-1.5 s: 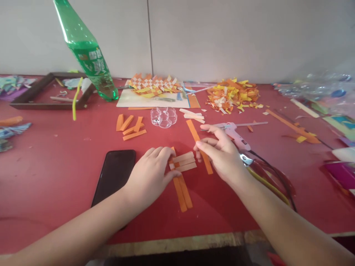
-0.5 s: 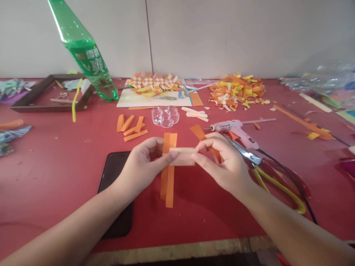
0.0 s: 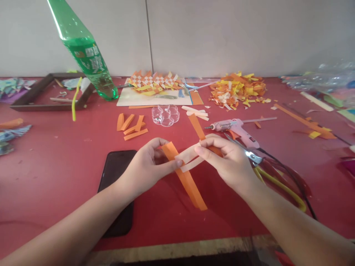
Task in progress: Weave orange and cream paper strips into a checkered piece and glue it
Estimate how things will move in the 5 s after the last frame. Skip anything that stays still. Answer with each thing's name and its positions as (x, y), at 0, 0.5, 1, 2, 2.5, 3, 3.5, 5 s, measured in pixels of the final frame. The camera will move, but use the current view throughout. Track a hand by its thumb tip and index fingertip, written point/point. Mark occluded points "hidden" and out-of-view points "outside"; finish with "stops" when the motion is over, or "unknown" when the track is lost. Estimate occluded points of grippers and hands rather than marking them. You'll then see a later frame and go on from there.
woven orange and cream paper piece: (183, 164) (184, 165) (181, 162) (179, 154) (182, 162) (182, 164) (179, 168) (183, 172)
orange paper strip: (203, 137) (210, 140) (208, 146) (182, 184) (195, 170) (188, 163) (189, 172) (189, 176)
left hand: (184, 161)/(172, 151) (182, 158)/(184, 160) (180, 155)/(184, 158) (183, 156)/(181, 152) (182, 154)/(181, 154) (178, 163)/(172, 134) (170, 166)/(178, 166) (176, 179)/(176, 179)
right hand: (197, 147)/(198, 151) (197, 148)/(201, 153) (198, 153)/(196, 153) (188, 179)/(186, 179) (189, 157)/(191, 151) (188, 159)/(197, 160) (189, 163)/(184, 166) (192, 168)/(185, 157)

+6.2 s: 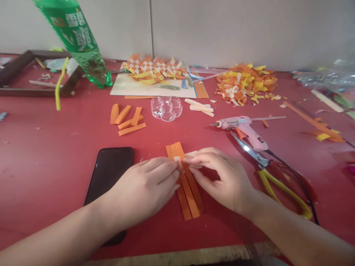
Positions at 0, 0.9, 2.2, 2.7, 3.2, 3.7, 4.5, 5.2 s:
left hand: (175, 179)/(178, 174) (180, 189)/(179, 171) (184, 202)/(178, 167) (185, 211)/(179, 165) (187, 211)/(179, 171) (189, 217)/(181, 172) (187, 213)/(180, 177) (183, 205)/(181, 175)

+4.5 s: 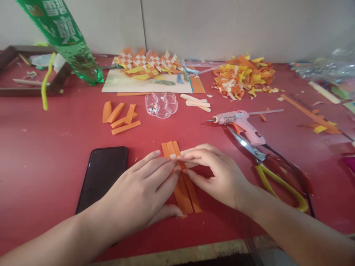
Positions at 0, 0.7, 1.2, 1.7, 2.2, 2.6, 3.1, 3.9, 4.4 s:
left hand: (183, 212)/(176, 175) (180, 204)/(177, 174) (181, 206)/(177, 174) (183, 210)/(177, 175) (183, 210)/(177, 171) (182, 208)/(177, 171) (181, 210)/(176, 171) (180, 211)/(177, 167) (179, 208)/(176, 168)
right hand: (189, 167)/(183, 158) (193, 163)/(184, 158) (189, 166)/(182, 157) (190, 168)/(182, 158) (191, 167)/(181, 158) (191, 167)/(182, 158) (190, 168)/(181, 158) (250, 129)/(252, 127) unknown

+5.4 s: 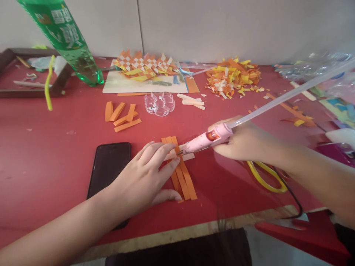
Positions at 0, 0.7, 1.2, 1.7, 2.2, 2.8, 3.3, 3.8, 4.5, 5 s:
pink hot glue gun: (212, 137) (211, 139) (195, 139) (233, 109) (230, 117) stops
right hand: (222, 143)/(215, 144) (223, 141)/(226, 144) (220, 131)/(212, 138) (234, 122)/(239, 117) (189, 141)/(182, 143) (182, 156)/(172, 158) (187, 149)/(183, 156) (188, 148)/(186, 157) (181, 149)/(178, 148) (180, 150)/(178, 152)

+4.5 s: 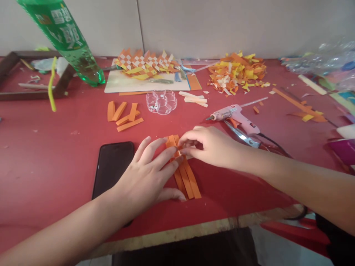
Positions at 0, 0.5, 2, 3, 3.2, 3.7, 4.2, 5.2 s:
woven orange and cream paper piece: (183, 163) (183, 164) (182, 161) (182, 161) (180, 162) (179, 160) (186, 164) (175, 149)
orange paper strip: (187, 168) (187, 168) (187, 167) (186, 168) (185, 168) (184, 167) (195, 178) hidden
left hand: (184, 196)/(179, 159) (184, 195)/(180, 158) (185, 192)/(181, 159) (173, 170)/(180, 155) (174, 169)/(183, 154) (158, 150)/(167, 148) (176, 156)/(182, 145) (182, 155)/(166, 134)
right hand: (184, 148)/(181, 146) (184, 149)/(181, 150) (191, 146)/(194, 145) (194, 143)/(195, 145) (193, 145)/(194, 141) (191, 148)/(198, 153) (201, 139)/(206, 145) (187, 152)/(197, 142)

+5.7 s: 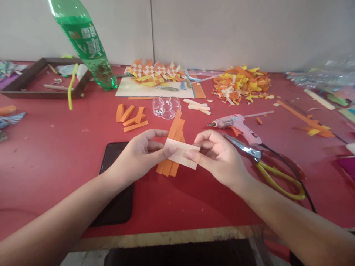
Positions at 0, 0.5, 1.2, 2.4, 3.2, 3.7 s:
woven orange and cream paper piece: (176, 149) (175, 146) (174, 145) (179, 160) (182, 153) (175, 150)
left hand: (176, 147)/(166, 135) (172, 148)/(165, 138) (172, 144)/(168, 142) (177, 156)/(173, 139) (176, 158)/(175, 159) (175, 151)/(173, 141)
right hand: (187, 154)/(197, 146) (185, 155)/(194, 145) (184, 156)/(196, 145) (195, 153)/(194, 146) (200, 153)/(195, 159) (197, 155)/(195, 154)

